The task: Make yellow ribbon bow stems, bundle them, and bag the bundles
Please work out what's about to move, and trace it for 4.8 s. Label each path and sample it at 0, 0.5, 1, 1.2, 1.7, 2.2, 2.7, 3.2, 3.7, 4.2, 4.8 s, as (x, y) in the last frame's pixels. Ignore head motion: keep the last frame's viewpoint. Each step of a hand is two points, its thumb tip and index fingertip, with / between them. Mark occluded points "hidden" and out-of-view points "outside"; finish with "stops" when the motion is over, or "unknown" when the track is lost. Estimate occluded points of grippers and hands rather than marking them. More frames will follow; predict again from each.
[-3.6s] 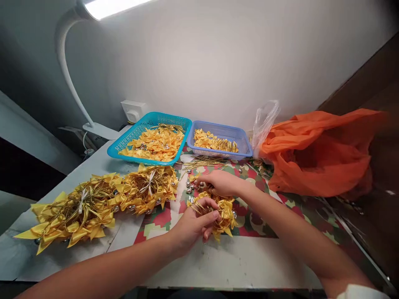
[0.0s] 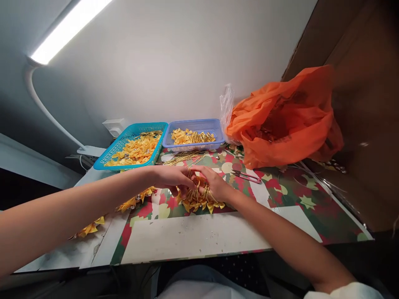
bunch of yellow ribbon bows with gold loops: (203, 197) (204, 200) (203, 197) (202, 198) (203, 200) (204, 194) (214, 185) (213, 189) (211, 188) stops
left hand: (199, 192)/(195, 188) (201, 198)/(193, 193) (199, 172)/(194, 187) (199, 177)/(195, 183) (193, 191)/(201, 183) (196, 181)/(201, 178) (178, 147)/(176, 149) (183, 137)/(185, 138) (196, 142)/(193, 146) (194, 136)/(193, 139) (197, 130)/(200, 134)
right hand: (200, 187)/(188, 170) (197, 191)/(186, 175) (201, 186)/(190, 175) (201, 187)/(190, 172) (201, 186)/(191, 184) (200, 178)/(196, 179) (213, 177)/(212, 174) (212, 184)/(214, 184) (215, 182)/(216, 183) (217, 178)/(216, 182) (212, 185)/(215, 182)

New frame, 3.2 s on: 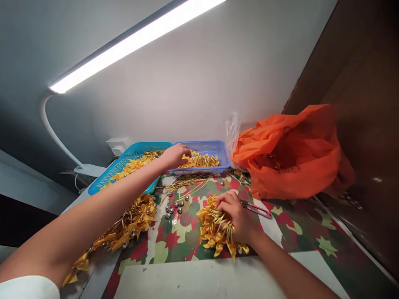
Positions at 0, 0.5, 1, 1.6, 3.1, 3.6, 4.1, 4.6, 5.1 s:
bunch of yellow ribbon bows with gold loops: (220, 225) (217, 223) (216, 219) (217, 221) (222, 220) (233, 208) (245, 204) (256, 237) (252, 241)
bundle of yellow bows on a white tie: (203, 161) (203, 161) (203, 161) (204, 162) (206, 160) (189, 163) (200, 220) stops
left hand: (188, 161)/(190, 161) (201, 166)/(197, 170) (200, 159)/(198, 162) (202, 153)/(205, 157) (216, 146)/(210, 150) (199, 139)/(193, 143) (204, 199)/(204, 202) (209, 205)/(213, 207) (205, 198)/(209, 198)
right hand: (219, 219)/(221, 218) (221, 215)/(223, 216) (223, 210)/(223, 215) (218, 218)/(222, 216) (219, 214)/(221, 212) (232, 197)/(235, 200) (243, 194)/(247, 196) (251, 238)/(247, 228) (247, 239)/(241, 231)

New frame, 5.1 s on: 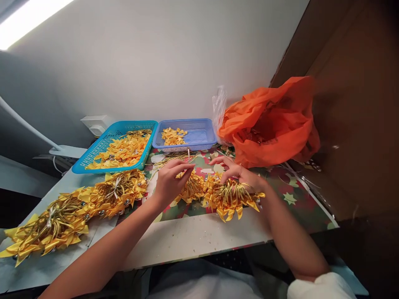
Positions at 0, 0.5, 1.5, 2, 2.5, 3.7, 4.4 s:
bunch of yellow ribbon bows with gold loops: (231, 196) (231, 194) (223, 194) (221, 191) (222, 191) (215, 197) (212, 196)
bundle of yellow bows on a white tie: (190, 188) (190, 188) (194, 190) (191, 191) (189, 191) (188, 184) (182, 184)
left hand: (192, 168)/(195, 169) (193, 170)/(197, 170) (203, 172)/(206, 173) (200, 172)/(207, 177) (203, 174)/(208, 178) (203, 162)/(204, 166) (181, 163)/(190, 165)
right hand: (226, 194)/(223, 192) (223, 194)/(222, 189) (221, 190)/(216, 185) (217, 185)/(215, 182) (215, 184)/(216, 182) (212, 192)/(208, 187) (210, 187)/(204, 185)

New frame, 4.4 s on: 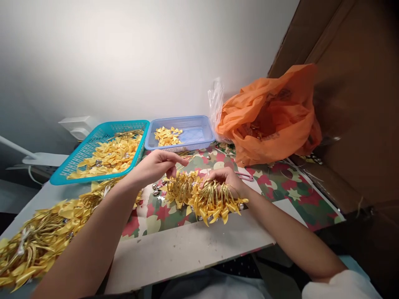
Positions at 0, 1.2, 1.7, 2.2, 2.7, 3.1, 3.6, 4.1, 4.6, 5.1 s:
bunch of yellow ribbon bows with gold loops: (216, 200) (229, 198) (232, 196) (227, 195) (220, 192) (221, 195) (222, 195) (225, 190) (225, 192) (224, 194)
bundle of yellow bows on a white tie: (181, 189) (187, 186) (192, 189) (191, 192) (187, 191) (186, 189) (186, 188) (186, 187) (186, 190) (186, 192)
left hand: (178, 166)/(188, 166) (193, 153)/(188, 159) (206, 177)/(203, 183) (212, 180)/(211, 186) (206, 170)/(201, 177) (203, 167)/(200, 174) (200, 160)/(198, 165) (192, 160)/(195, 154) (202, 170)/(196, 179) (206, 178)/(204, 183)
right hand: (214, 191)/(206, 187) (218, 193)/(218, 191) (223, 191)/(223, 189) (216, 189)/(217, 187) (213, 187)/(215, 182) (212, 188)/(212, 184) (213, 188)/(207, 157) (216, 183)/(213, 153) (217, 184)/(210, 160) (219, 192)/(212, 177)

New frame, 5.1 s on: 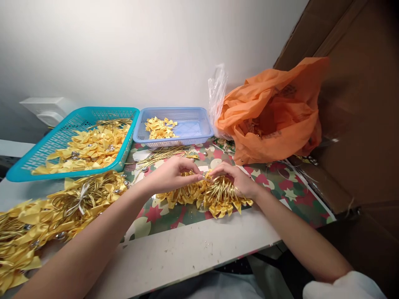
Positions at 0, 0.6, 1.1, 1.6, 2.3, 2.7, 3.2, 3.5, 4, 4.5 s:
bunch of yellow ribbon bows with gold loops: (223, 195) (221, 197) (221, 193) (230, 189) (267, 190) (218, 191) (200, 187) (205, 185) (212, 186) (213, 188)
bundle of yellow bows on a white tie: (181, 193) (183, 192) (186, 193) (189, 192) (181, 187) (173, 189) (152, 194) (158, 189) (156, 192) (157, 194)
left hand: (204, 178)/(201, 182) (205, 174)/(204, 179) (208, 179)/(207, 183) (208, 178)/(205, 185) (182, 161)/(186, 158) (185, 156)/(182, 169) (180, 152)/(181, 164) (178, 143)/(182, 157) (182, 166)/(180, 180) (185, 172)/(180, 185)
right hand: (217, 192)/(210, 177) (214, 193)/(215, 189) (218, 186)/(214, 172) (230, 181)/(225, 177) (259, 172)/(256, 176) (202, 171)/(202, 152) (172, 152)/(177, 151) (186, 149)/(186, 140) (194, 169)/(197, 163) (207, 175)/(201, 175)

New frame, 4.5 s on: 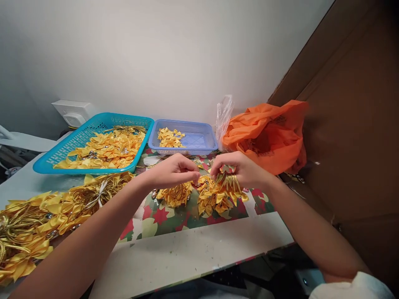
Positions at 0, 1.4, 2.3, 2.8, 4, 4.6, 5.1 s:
bunch of yellow ribbon bows with gold loops: (222, 191) (216, 188) (215, 189) (213, 194) (213, 194) (213, 195) (215, 199)
bundle of yellow bows on a white tie: (175, 193) (175, 195) (179, 193) (182, 195) (183, 193) (182, 190) (188, 180)
left hand: (199, 176)/(193, 187) (206, 172)/(198, 180) (207, 167)/(201, 179) (213, 180)/(198, 180) (204, 174)/(195, 182) (200, 173)/(188, 176) (194, 150)/(190, 161)
right hand: (217, 180)/(213, 179) (222, 169)/(209, 173) (215, 165)/(208, 165) (210, 170)/(209, 165) (206, 173)/(207, 178) (215, 169)/(217, 175) (217, 164)/(220, 173)

